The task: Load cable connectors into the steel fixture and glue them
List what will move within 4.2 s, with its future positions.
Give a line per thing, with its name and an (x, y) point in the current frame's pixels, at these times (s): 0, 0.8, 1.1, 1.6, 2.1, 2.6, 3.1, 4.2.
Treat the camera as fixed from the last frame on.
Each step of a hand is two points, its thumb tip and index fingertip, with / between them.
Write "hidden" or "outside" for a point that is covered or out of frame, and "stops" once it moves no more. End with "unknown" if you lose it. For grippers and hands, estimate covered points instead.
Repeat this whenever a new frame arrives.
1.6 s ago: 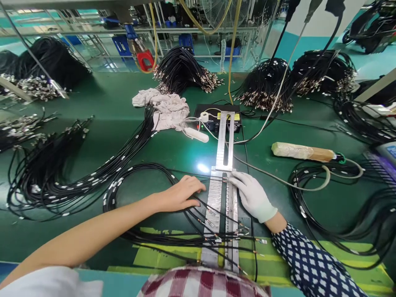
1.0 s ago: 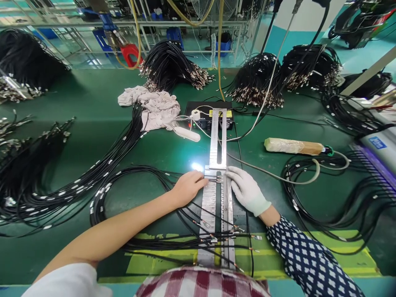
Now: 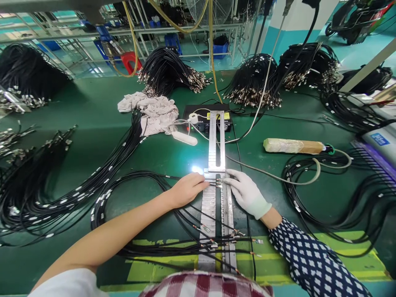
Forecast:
black cable with metal connector: hidden hidden (174, 195) (157, 177) (169, 179) (170, 177) (170, 177) hidden
left hand: (197, 185)/(203, 185) (195, 197)/(202, 193) (199, 215)/(199, 210) (160, 177)/(164, 175) (190, 186)/(193, 185) (193, 181)/(199, 180) (189, 184)/(198, 181) (195, 185)/(202, 186)
right hand: (227, 185)/(217, 180) (217, 184)/(218, 175) (217, 175)/(217, 166) (229, 177)/(227, 169) (228, 179)/(226, 170) (229, 180)/(223, 175) (228, 186)/(216, 180) (225, 181)/(218, 176)

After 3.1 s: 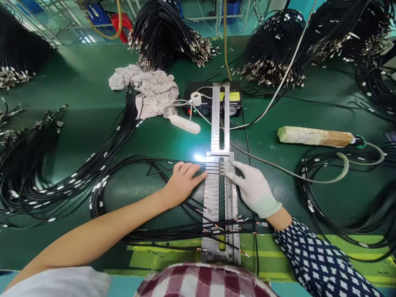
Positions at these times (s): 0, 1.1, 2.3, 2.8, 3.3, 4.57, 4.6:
left hand: (192, 175)/(202, 172) (198, 178)/(205, 178) (191, 193)/(199, 186) (199, 185)/(201, 185) (210, 184)/(208, 186) (199, 188)/(200, 190) (198, 187)/(200, 189)

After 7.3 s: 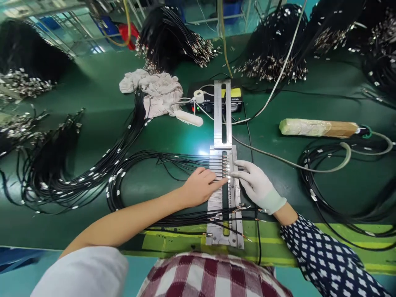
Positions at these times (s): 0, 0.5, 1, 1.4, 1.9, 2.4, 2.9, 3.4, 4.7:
black cable with metal connector: hidden hidden (62, 192) outside (101, 180) (136, 210) (134, 200) (127, 219) (128, 185)
left hand: (209, 184)/(218, 179) (141, 168)/(148, 164) (62, 189)/(63, 194) outside (102, 183)/(105, 184) (38, 151)/(40, 154) (140, 132)/(137, 131) (168, 136)/(167, 140) (199, 173)/(208, 166)

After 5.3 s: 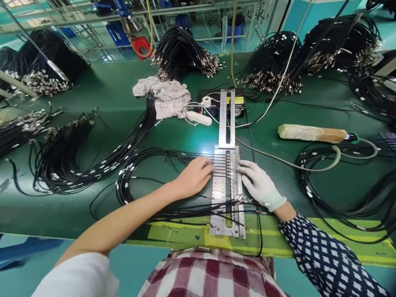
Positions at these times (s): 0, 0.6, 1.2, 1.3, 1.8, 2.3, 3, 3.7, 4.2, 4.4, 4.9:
black cable with metal connector: (127, 179) (135, 172) (147, 166) (148, 166) (146, 167) (146, 169) hidden hidden hidden hidden hidden
black cable with metal connector: hidden hidden hidden hidden hidden hidden (166, 199) (162, 212) (163, 186) (159, 189) (165, 186)
left hand: (205, 172)/(210, 169) (206, 180)/(213, 180) (208, 179)/(212, 180) (209, 180)/(213, 180) (202, 182)/(212, 180) (203, 182)/(212, 177) (172, 199)/(173, 201) (152, 214)/(156, 213) (155, 186)/(160, 187) (174, 191)/(181, 187) (202, 194)/(206, 190)
right hand: (237, 175)/(230, 170) (237, 174)/(230, 171) (237, 174)/(229, 170) (237, 174)/(229, 170) (238, 170)/(231, 164) (229, 159)/(229, 153) (230, 202)/(229, 196) (233, 207)/(228, 196) (236, 211)/(231, 200) (245, 200)/(240, 192) (234, 195)/(232, 197)

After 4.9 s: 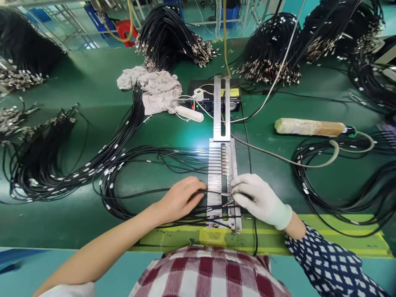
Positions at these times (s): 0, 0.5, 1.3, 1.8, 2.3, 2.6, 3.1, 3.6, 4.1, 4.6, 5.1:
black cable with metal connector: (155, 191) (152, 191) (161, 180) (162, 177) (162, 179) (162, 179) (161, 187) stops
black cable with metal connector: hidden hidden hidden hidden hidden hidden hidden (177, 200) (180, 199) (175, 196) (177, 192)
left hand: (197, 195)/(201, 190) (174, 189)/(175, 187) (195, 178)/(204, 177) (196, 180)/(205, 177) (196, 179)/(205, 177) (200, 178)/(206, 176) (195, 183)/(206, 179) (194, 197)/(195, 200) (217, 190)/(218, 186) (172, 195)/(172, 195) (203, 184)/(206, 186)
right hand: (230, 196)/(228, 197) (228, 183)/(231, 189) (237, 168)/(235, 168) (237, 168)/(234, 168) (237, 168)/(234, 168) (237, 168)/(234, 169) (237, 167)/(234, 169) (236, 174)/(233, 171) (233, 178)/(230, 175) (226, 187)/(225, 187) (231, 185)/(229, 170)

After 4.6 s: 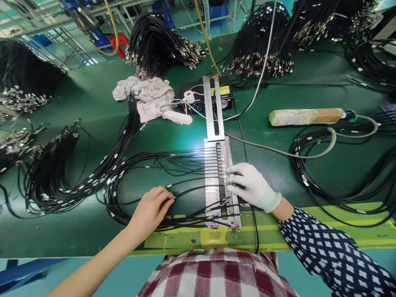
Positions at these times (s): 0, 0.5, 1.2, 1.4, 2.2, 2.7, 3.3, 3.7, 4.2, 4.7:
black cable with metal connector: (173, 198) (175, 194) (171, 190) (172, 189) (174, 189) (173, 192) (169, 194) hidden hidden hidden
looped bunch of black cables: (111, 198) (111, 198) (111, 198) (111, 198) (111, 198) (111, 198) (114, 201) (114, 185) stops
left hand: (171, 197)/(172, 197) (199, 184)/(203, 185) (201, 183)/(205, 182) (201, 183)/(206, 182) (201, 182)/(206, 182) (201, 186)/(209, 181) (174, 219)/(174, 211) (157, 203)/(155, 199) (152, 201)/(156, 200) (176, 191)/(179, 187)
right hand: (223, 184)/(222, 184) (227, 183)/(224, 167) (228, 175)/(224, 166) (228, 175)/(224, 167) (228, 174)/(224, 168) (228, 172)/(224, 168) (226, 234)/(221, 208) (219, 217)/(211, 218) (224, 227)/(217, 212) (236, 180)/(230, 175)

